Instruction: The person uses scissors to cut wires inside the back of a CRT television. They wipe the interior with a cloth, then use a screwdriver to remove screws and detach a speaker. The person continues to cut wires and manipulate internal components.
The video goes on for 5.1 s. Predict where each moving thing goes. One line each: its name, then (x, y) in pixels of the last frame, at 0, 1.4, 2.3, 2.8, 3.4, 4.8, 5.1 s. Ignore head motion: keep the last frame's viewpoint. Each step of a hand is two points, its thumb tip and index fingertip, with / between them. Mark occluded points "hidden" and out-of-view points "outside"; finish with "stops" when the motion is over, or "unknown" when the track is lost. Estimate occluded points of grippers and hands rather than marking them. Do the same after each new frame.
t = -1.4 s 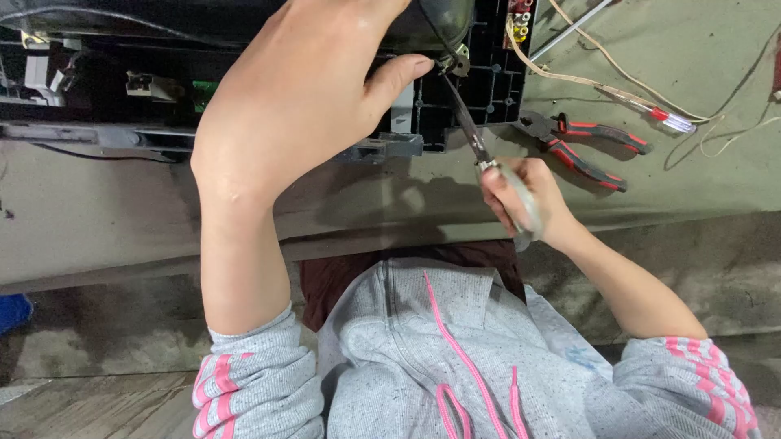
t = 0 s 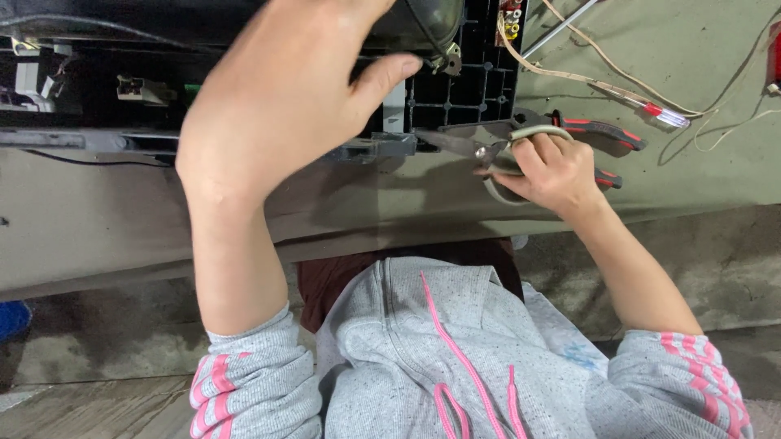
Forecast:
grey-handled scissors: (498, 155) (502, 165) (505, 158) (507, 159) (512, 149) (513, 135) (525, 114)
left hand: (408, 62)/(386, 32) (405, 54)/(387, 17) (405, 55)/(387, 19) (402, 56)/(376, 23) (402, 56)/(378, 26) (401, 57)/(386, 18) (401, 56)/(389, 13)
right hand: (477, 169)/(524, 151) (501, 172)/(501, 199) (521, 148)/(510, 200) (490, 160)/(521, 197) (495, 150)/(514, 191) (494, 162)/(544, 147) (503, 139)/(557, 119)

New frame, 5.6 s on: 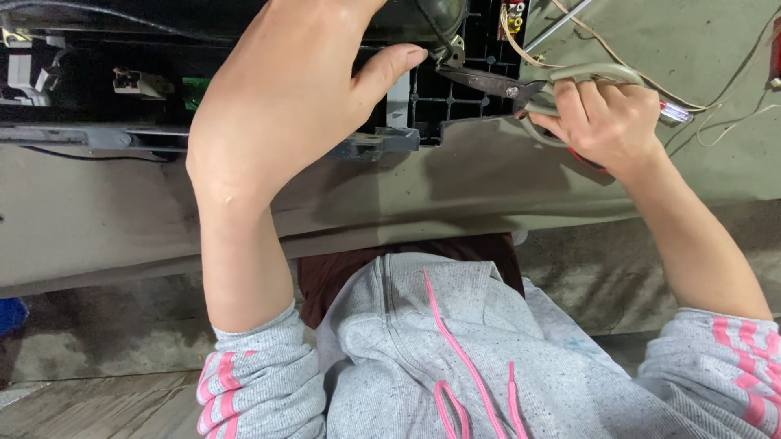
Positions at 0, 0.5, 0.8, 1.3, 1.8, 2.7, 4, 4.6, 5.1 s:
grey-handled scissors: (535, 95) (536, 88) (527, 120) (538, 166) (555, 162) (492, 158) (497, 152) (483, 146) (508, 128)
black cable loop: (428, 21) (431, 22) (432, 19) (426, 30) (443, 28) (430, 27) (429, 37) (133, 10) hidden
left hand: (413, 52)/(401, 4) (411, 43)/(395, 10) (418, 45)/(399, 13) (408, 52)/(393, 2) (417, 43)/outside (412, 43)/outside (413, 46)/outside (424, 62)/outside unknown
right hand: (523, 120)/(570, 90) (515, 116)/(570, 86) (511, 151)/(557, 140) (521, 186)/(573, 193) (583, 179)/(553, 200) (540, 141)/(500, 206) (528, 139)/(508, 194) (467, 180)/(515, 177) (492, 186)/(547, 179)

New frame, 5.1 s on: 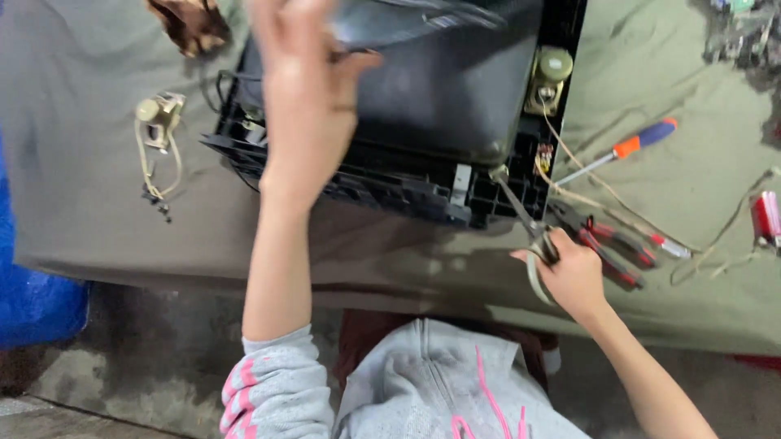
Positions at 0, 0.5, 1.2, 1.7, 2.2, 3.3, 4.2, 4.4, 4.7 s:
grey-handled scissors: (537, 238) (590, 215) (607, 184) (627, 190) stops
black cable loop: (390, 17) outside (189, 24) outside outside outside outside outside outside
left hand: (338, 51)/outside outside (187, 54)/(177, 24) outside outside outside outside outside outside
right hand: (517, 257)/(558, 258) (564, 224)/(588, 243) (596, 203)/(622, 206) (561, 99)/(577, 80) outside outside outside outside outside

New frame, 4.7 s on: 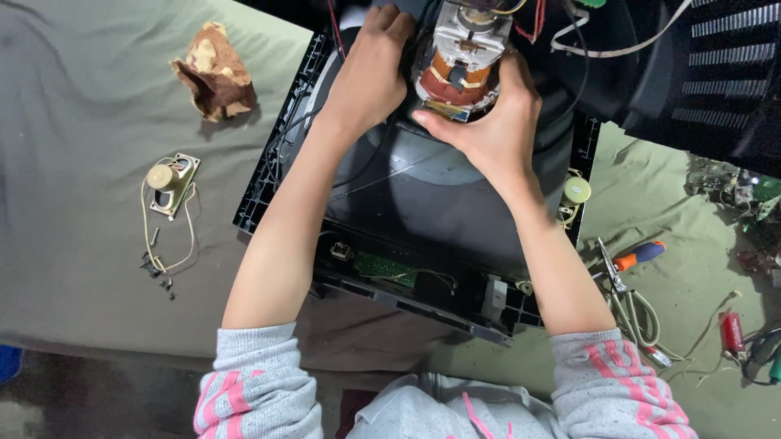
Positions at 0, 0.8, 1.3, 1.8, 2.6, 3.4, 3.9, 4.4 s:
black cable loop: (393, 126) (393, 156) stops
brown patterned cloth: (214, 76) (214, 76) (214, 76) (214, 76) (214, 76) (212, 60) (223, 68) (335, 165)
left hand: (387, 63)/(409, 41) (472, 65)/outside (465, 66)/outside (467, 82)/outside (468, 79)/outside (261, 94)/(227, 123) (246, 95)/(241, 105) (352, 240)/(346, 224)
right hand: (415, 109)/(486, 60) (460, 80)/(501, 27) (473, 84)/(517, 27) (503, 81)/(521, 38) (558, 78)/(526, 122) (490, 80)/(514, 56) (505, 79)/(528, 52) (403, 280)/(450, 209)

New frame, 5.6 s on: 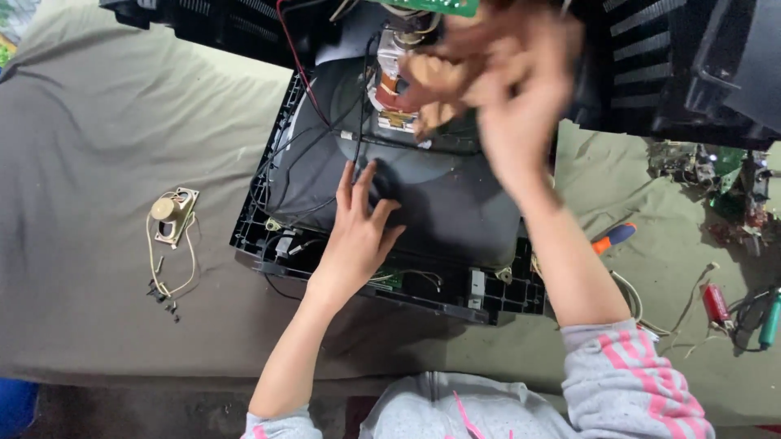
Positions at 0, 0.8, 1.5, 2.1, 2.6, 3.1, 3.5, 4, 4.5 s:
brown patterned cloth: (464, 73) (348, 119) (344, 89) (442, 182) (417, 169) (330, 181) (117, 183) (175, 154) (175, 154)
left hand: (402, 225)/(393, 205) (388, 220)/(373, 199) (299, 115)/(314, 113) (456, 233)/(476, 225) (263, 184)/(276, 172) (374, 271)/(318, 188) (132, 191)/(104, 183) (370, 215)/(366, 169) (423, 218)/(416, 187)
right hand: (501, 117)/(467, 104) (390, 157)/(351, 142) (428, 234)/(409, 222) (474, 224)/(499, 167) (478, 210)/(472, 210) (364, 267)/(346, 180) (439, 292)/(415, 280) (518, 221)/(507, 188) (617, 153)/(642, 144)

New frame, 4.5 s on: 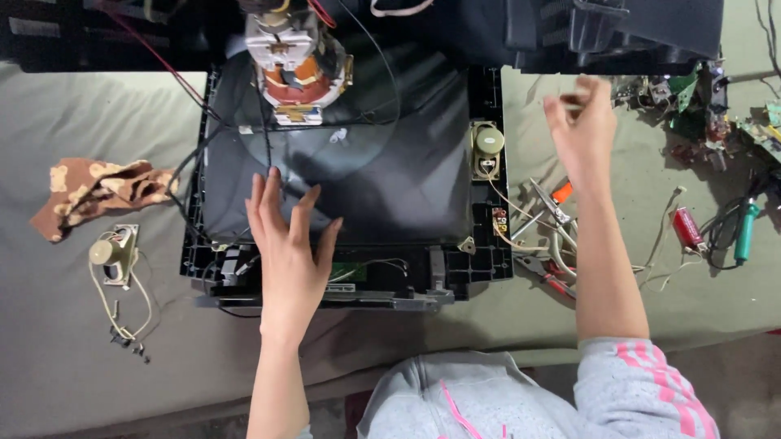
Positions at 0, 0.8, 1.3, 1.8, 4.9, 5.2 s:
black cable loop: (266, 132) (266, 132) (266, 132) (266, 132) (169, 189) (32, 125)
black plastic TV back cover: (464, 30) (434, 1) outside outside hidden hidden
left hand: (338, 221)/(320, 190) (339, 211)/(333, 199) (320, 219)/(313, 207) outside (156, 221)/(109, 174) outside/(27, 138)
right hand: (547, 99)/(571, 83) (573, 16)/(586, 9) (572, 5)/(587, 19) (567, 5)/outside unknown

